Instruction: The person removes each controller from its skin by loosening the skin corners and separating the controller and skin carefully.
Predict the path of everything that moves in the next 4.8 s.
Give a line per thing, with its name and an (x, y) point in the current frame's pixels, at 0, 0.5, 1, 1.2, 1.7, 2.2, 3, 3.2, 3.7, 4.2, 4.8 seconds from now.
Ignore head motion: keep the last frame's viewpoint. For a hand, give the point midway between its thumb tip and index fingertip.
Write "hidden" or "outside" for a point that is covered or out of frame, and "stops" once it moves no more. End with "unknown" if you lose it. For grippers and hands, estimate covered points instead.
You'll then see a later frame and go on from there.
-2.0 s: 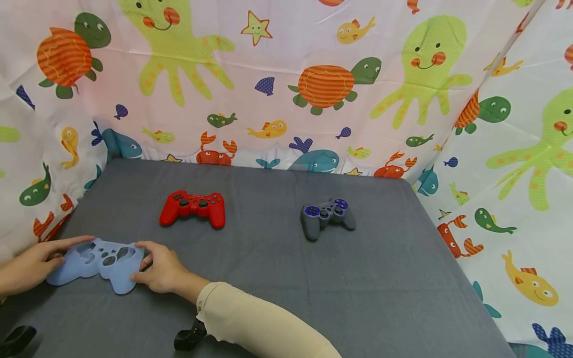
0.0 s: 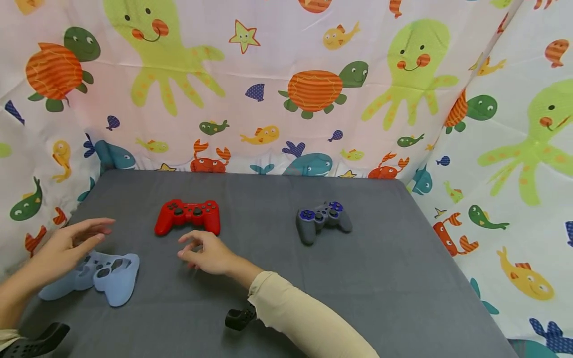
red game controller: (188, 214) (188, 214) (188, 214) (189, 214) (188, 214) (188, 216) (189, 220) (187, 222) (185, 229) (186, 237) (186, 244)
left hand: (117, 228) (142, 218) (162, 208) (169, 208) (175, 209) (175, 210) (175, 216) (173, 219) (170, 226) (170, 234) (171, 242)
right hand: (182, 247) (203, 231) (215, 212) (214, 209) (214, 210) (214, 213) (216, 219) (215, 222) (214, 229) (215, 237) (217, 244)

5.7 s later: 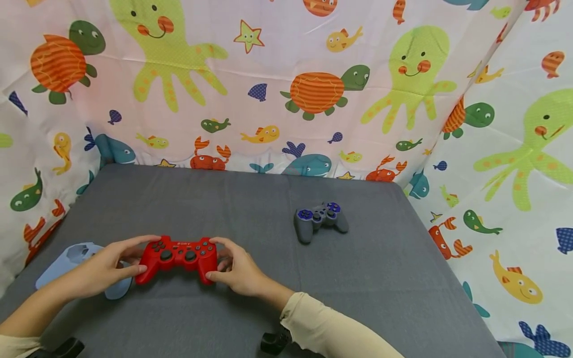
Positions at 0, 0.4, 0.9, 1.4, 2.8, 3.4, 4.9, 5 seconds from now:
red game controller: (178, 256) (174, 260) (172, 267) (171, 271) (178, 273) stops
left hand: (162, 251) (159, 257) (156, 265) (156, 269) (152, 258) (162, 245) (233, 225) (237, 225)
right hand: (211, 255) (208, 261) (207, 268) (206, 272) (214, 264) (229, 257) (276, 223) (278, 221)

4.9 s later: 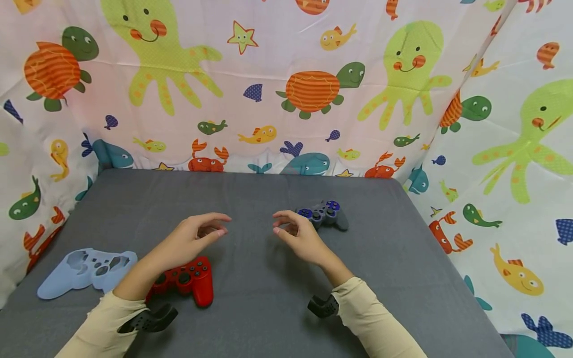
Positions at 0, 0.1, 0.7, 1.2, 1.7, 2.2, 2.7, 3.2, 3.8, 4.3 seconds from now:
dark blue game controller: (321, 212) (321, 212) (321, 212) (321, 212) (321, 212) (321, 212) (327, 213) (318, 212) (309, 217) (311, 222)
dark gray controller skin: (340, 221) (340, 221) (340, 221) (340, 221) (340, 221) (340, 221) (308, 227) (305, 227) (302, 226) (304, 232)
left hand: (231, 226) (235, 226) (263, 224) (280, 225) (295, 222) (305, 217) (304, 218) (298, 216) (287, 212) (291, 223)
right hand: (275, 223) (277, 221) (297, 211) (318, 204) (333, 198) (341, 200) (342, 204) (339, 208) (330, 214) (320, 218)

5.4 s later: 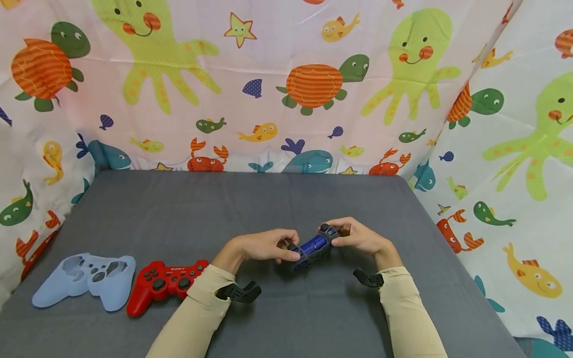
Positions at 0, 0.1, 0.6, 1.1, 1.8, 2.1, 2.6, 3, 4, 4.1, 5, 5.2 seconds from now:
dark blue game controller: (312, 246) (312, 248) (316, 233) (316, 228) (307, 224) (306, 229) (306, 239) (306, 243) (300, 224) (299, 222) (294, 217) (301, 223)
dark gray controller skin: (312, 258) (311, 259) (312, 243) (313, 237) (309, 233) (306, 237) (307, 248) (307, 252) (303, 233) (302, 232) (297, 227) (302, 232)
left hand: (300, 251) (299, 254) (298, 234) (298, 226) (290, 225) (296, 223) (298, 230) (298, 234) (290, 221) (289, 219) (282, 214) (287, 216)
right hand: (325, 236) (325, 238) (330, 229) (330, 227) (327, 222) (322, 224) (322, 233) (326, 238) (328, 222) (329, 221) (340, 225) (333, 219)

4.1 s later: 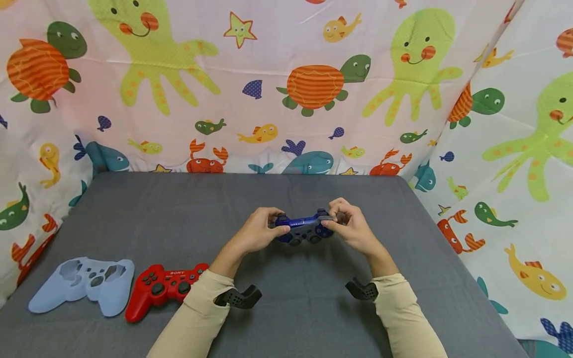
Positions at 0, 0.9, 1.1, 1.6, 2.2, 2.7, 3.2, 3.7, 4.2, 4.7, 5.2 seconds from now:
left hand: (291, 221) (283, 215) (288, 218) (286, 217) (283, 222) (285, 227) (285, 231) (283, 233) (283, 233) (284, 234) (294, 228)
right hand: (331, 223) (341, 226) (335, 220) (326, 215) (319, 224) (321, 227) (323, 231) stops

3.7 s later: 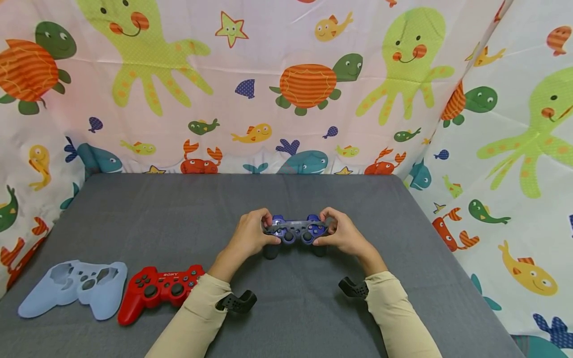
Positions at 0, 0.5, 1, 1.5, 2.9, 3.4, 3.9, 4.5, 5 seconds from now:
left hand: (278, 233) (277, 233) (279, 234) (288, 228) stops
right hand: (319, 232) (318, 232) (319, 233) (318, 233) (315, 231) (316, 231) (310, 226) (309, 223) (311, 227)

